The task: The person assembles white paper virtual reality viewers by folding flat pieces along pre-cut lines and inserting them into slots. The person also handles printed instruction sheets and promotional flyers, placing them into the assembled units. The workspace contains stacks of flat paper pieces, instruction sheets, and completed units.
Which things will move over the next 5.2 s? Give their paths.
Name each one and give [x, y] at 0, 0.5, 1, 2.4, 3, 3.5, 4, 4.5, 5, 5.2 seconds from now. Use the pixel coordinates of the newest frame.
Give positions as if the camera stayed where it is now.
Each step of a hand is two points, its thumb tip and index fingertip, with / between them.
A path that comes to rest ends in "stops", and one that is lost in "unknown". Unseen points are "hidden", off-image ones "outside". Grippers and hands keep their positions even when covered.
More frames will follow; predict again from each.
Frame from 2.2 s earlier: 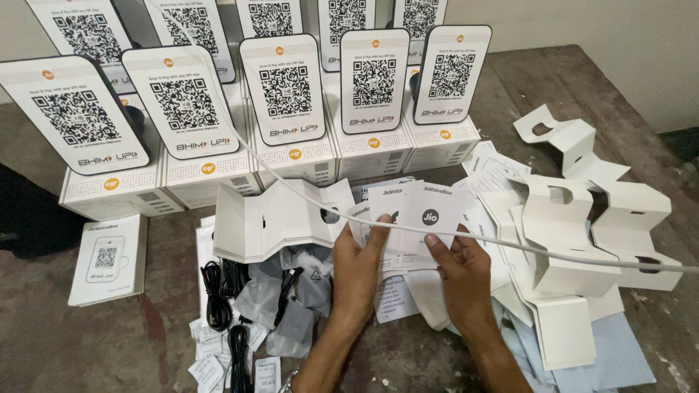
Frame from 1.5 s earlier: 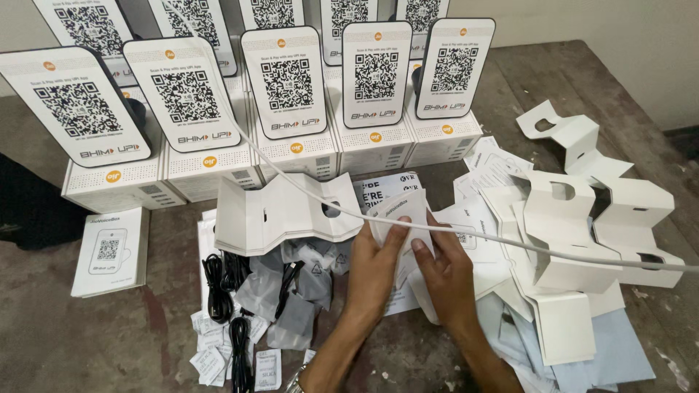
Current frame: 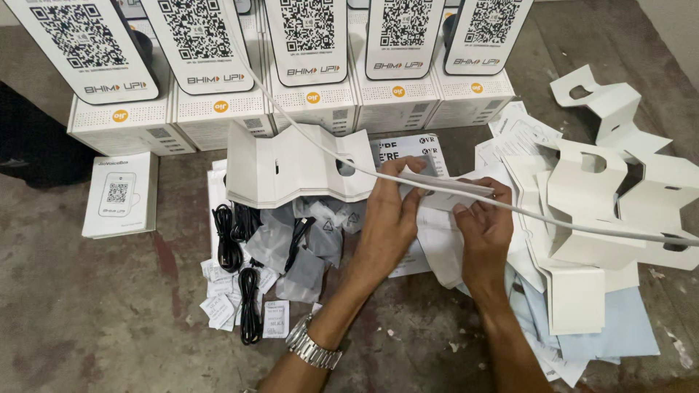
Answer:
bunch of white booklets with Jio logo cover: [442, 191] [437, 196] [446, 196] [126, 196] [112, 190] [112, 189] [108, 192] [108, 189] [117, 192] [117, 192]
left hand: [422, 186]/[416, 162] [415, 186]/[423, 169] [426, 180]/[427, 156] [67, 203]/[86, 183] [81, 203]/[98, 193] [75, 208]/[92, 178] [77, 208]/[87, 175] [73, 211]/[85, 178] [50, 192]/[56, 176] [74, 180]/[83, 150]
right hand: [458, 210]/[476, 183] [463, 201]/[458, 177] [471, 200]/[478, 173] [133, 237]/[149, 201] [125, 234]/[132, 183] [131, 235]/[127, 187] [127, 233]/[120, 190] [120, 231]/[122, 188] [120, 267]/[112, 222] [258, 268]/[253, 251]

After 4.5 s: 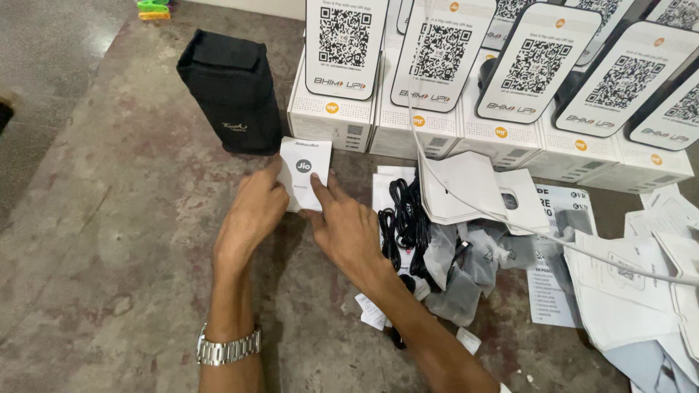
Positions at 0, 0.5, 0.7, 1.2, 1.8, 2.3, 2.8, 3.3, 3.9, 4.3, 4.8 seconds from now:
bunch of white booklets with QR code cover: [619, 267] [619, 267] [619, 267] [619, 267] [588, 256] [617, 243] [609, 251] [611, 255] [601, 257] [618, 252] [606, 252]
left hand: [275, 186]/[284, 159] [290, 168]/[290, 155] [378, 171]/[385, 147] [592, 266]/[594, 251] [576, 254]/[578, 229] [608, 243]/[599, 223] [587, 233]/[586, 236] [612, 252]/[601, 239] [590, 254]/[590, 246] [586, 239]/[584, 236] [579, 243]/[577, 237]
right hand: [306, 213]/[315, 176] [337, 248]/[342, 207] [448, 281]/[447, 264] [598, 290]/[623, 246] [594, 278]/[596, 246] [626, 262]/[636, 246] [627, 288]/[617, 274] [632, 258]/[624, 241] [630, 258]/[618, 243] [663, 261]/[657, 243] [640, 263]/[627, 248]

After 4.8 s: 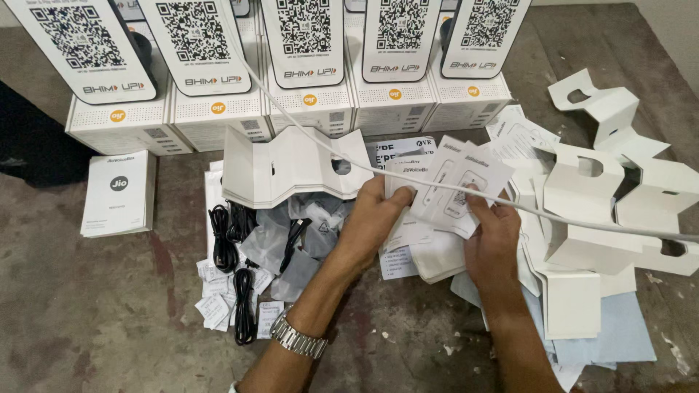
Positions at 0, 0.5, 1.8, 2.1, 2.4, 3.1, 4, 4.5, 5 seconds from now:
bunch of white booklets with QR code cover: [446, 191] [431, 199] [427, 177] [430, 188] [429, 192] [403, 203] [126, 206] [109, 191] [116, 186]
left hand: [414, 189]/[417, 183] [415, 182]/[417, 176] [408, 173]/[397, 151] [408, 180]/[406, 162] [406, 180]/[419, 151] [387, 182]/[398, 156] [39, 188]/[43, 169] [86, 190]/[100, 186] [91, 187]/[82, 158]
right hand: [474, 195]/[466, 182] [449, 199]/[445, 185] [448, 200]/[464, 176] [442, 205]/[458, 168] [443, 202]/[445, 168] [428, 215]/[427, 191] [155, 230]/[163, 200] [132, 234]/[138, 178] [127, 239]/[146, 165]

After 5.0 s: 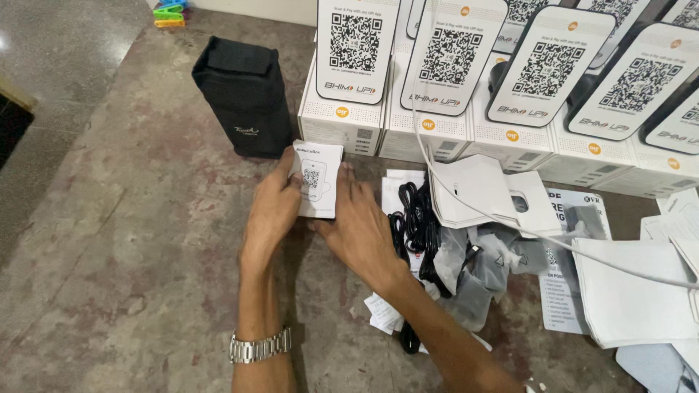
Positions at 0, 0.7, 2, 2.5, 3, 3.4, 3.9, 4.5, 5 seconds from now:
stack of We're Hiring flyers: [636, 290] [636, 290] [636, 290] [629, 285] [652, 268] [623, 308] [580, 248] [575, 248] [570, 246]
left hand: [296, 175]/[289, 148] [300, 175]/[290, 145] [302, 156]/[286, 148] [551, 210]/[557, 195] [648, 248]/[639, 239] outside [616, 227]/[594, 214] [601, 240]/[598, 223] [586, 240]/[579, 221]
right hand: [316, 229]/[349, 168] [309, 221]/[342, 160] [339, 262]/[358, 207] [583, 297]/[619, 262] outside outside/[683, 271] [637, 272]/[619, 248] [640, 269]/[632, 253] [629, 271]/[624, 263]

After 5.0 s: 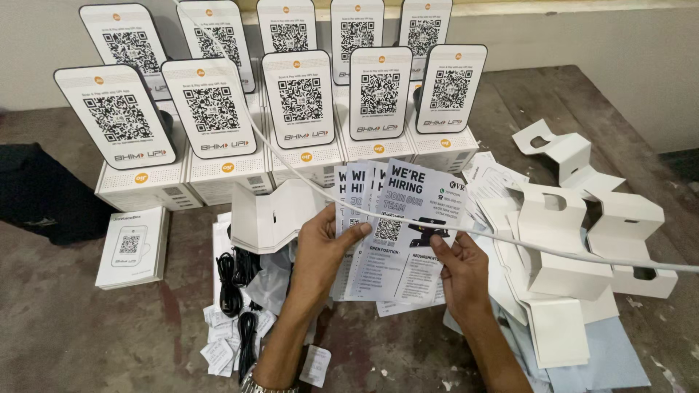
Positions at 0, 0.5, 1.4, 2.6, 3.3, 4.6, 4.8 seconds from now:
stack of We're Hiring flyers: [402, 233] [402, 236] [402, 239] [431, 227] [414, 209] [367, 235] [368, 235]
stack of folded white cardboard inserts: [278, 214] [278, 214] [278, 214] [278, 214] [278, 214] [300, 214] [309, 212]
coiled black cable: [228, 286] [228, 286] [228, 286] [228, 286] [228, 286] [281, 247] [311, 240]
coiled black cable: [247, 347] [247, 347] [247, 347] [247, 347] [247, 347] [286, 354] [315, 344]
coiled black cable: [247, 265] [247, 265] [247, 265] [247, 265] [247, 265] [277, 221] [297, 214]
pile of translucent plastic pouches: [273, 282] [273, 282] [273, 282] [273, 282] [273, 282] [323, 305] [334, 338]
white BHIM UPI QR sticker sheet: [221, 238] [221, 238] [221, 238] [221, 238] [221, 238] [245, 229] [259, 241]
small white paper label: [273, 359] [273, 359] [273, 359] [273, 359] [273, 359] [325, 372] [351, 364]
left hand: [367, 229]/[366, 214] [366, 220]/[372, 213] [365, 218]/[374, 212] [380, 232]/[366, 209] [388, 230]/[386, 213] [311, 249]/[262, 227] [333, 241]/[283, 219]
right hand: [437, 241]/[436, 235] [438, 241]/[435, 231] [432, 240]/[428, 227] [475, 239]/[488, 215] [447, 246]/[447, 221] [374, 279]/[372, 252] [374, 280]/[370, 251]

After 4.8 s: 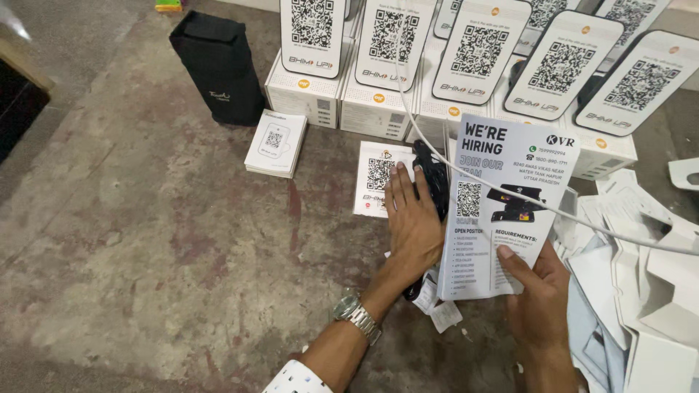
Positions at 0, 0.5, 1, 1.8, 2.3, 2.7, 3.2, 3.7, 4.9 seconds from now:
stack of We're Hiring flyers: [507, 207] [491, 201] [372, 193] [357, 192] [355, 190] [349, 191] [338, 190] stops
stack of folded white cardboard inserts: [448, 167] [474, 170] [501, 173] stops
coiled black cable: [437, 194] [434, 203] [430, 213] stops
coiled black cable: [413, 287] [423, 288] [427, 281] [433, 268] stops
coiled black cable: [430, 166] [431, 176] [448, 199] stops
pile of translucent plastic pouches: [429, 289] [460, 266] [491, 243] stops
white BHIM UPI QR sticker sheet: [382, 179] [405, 174] [407, 178] [409, 185] stops
single We're Hiring flyer: hidden hidden hidden hidden hidden hidden [612, 284] [610, 279] [651, 275]
left hand: [458, 203]/[413, 166] [435, 201]/[395, 174] [318, 155]/[335, 157] [327, 182]/[324, 152] [328, 185]/[325, 153] [330, 185]/[329, 151] [371, 207]/[417, 170] [563, 277]/[575, 267] [567, 268]/[582, 259]
right hand: [505, 250]/[505, 223] [490, 245]/[494, 220] [386, 220]/[393, 202] [358, 224]/[385, 185] [359, 224]/[383, 186] [360, 218]/[384, 183] [514, 255]/[515, 233] [576, 294]/[606, 268] [665, 262]/[668, 260]

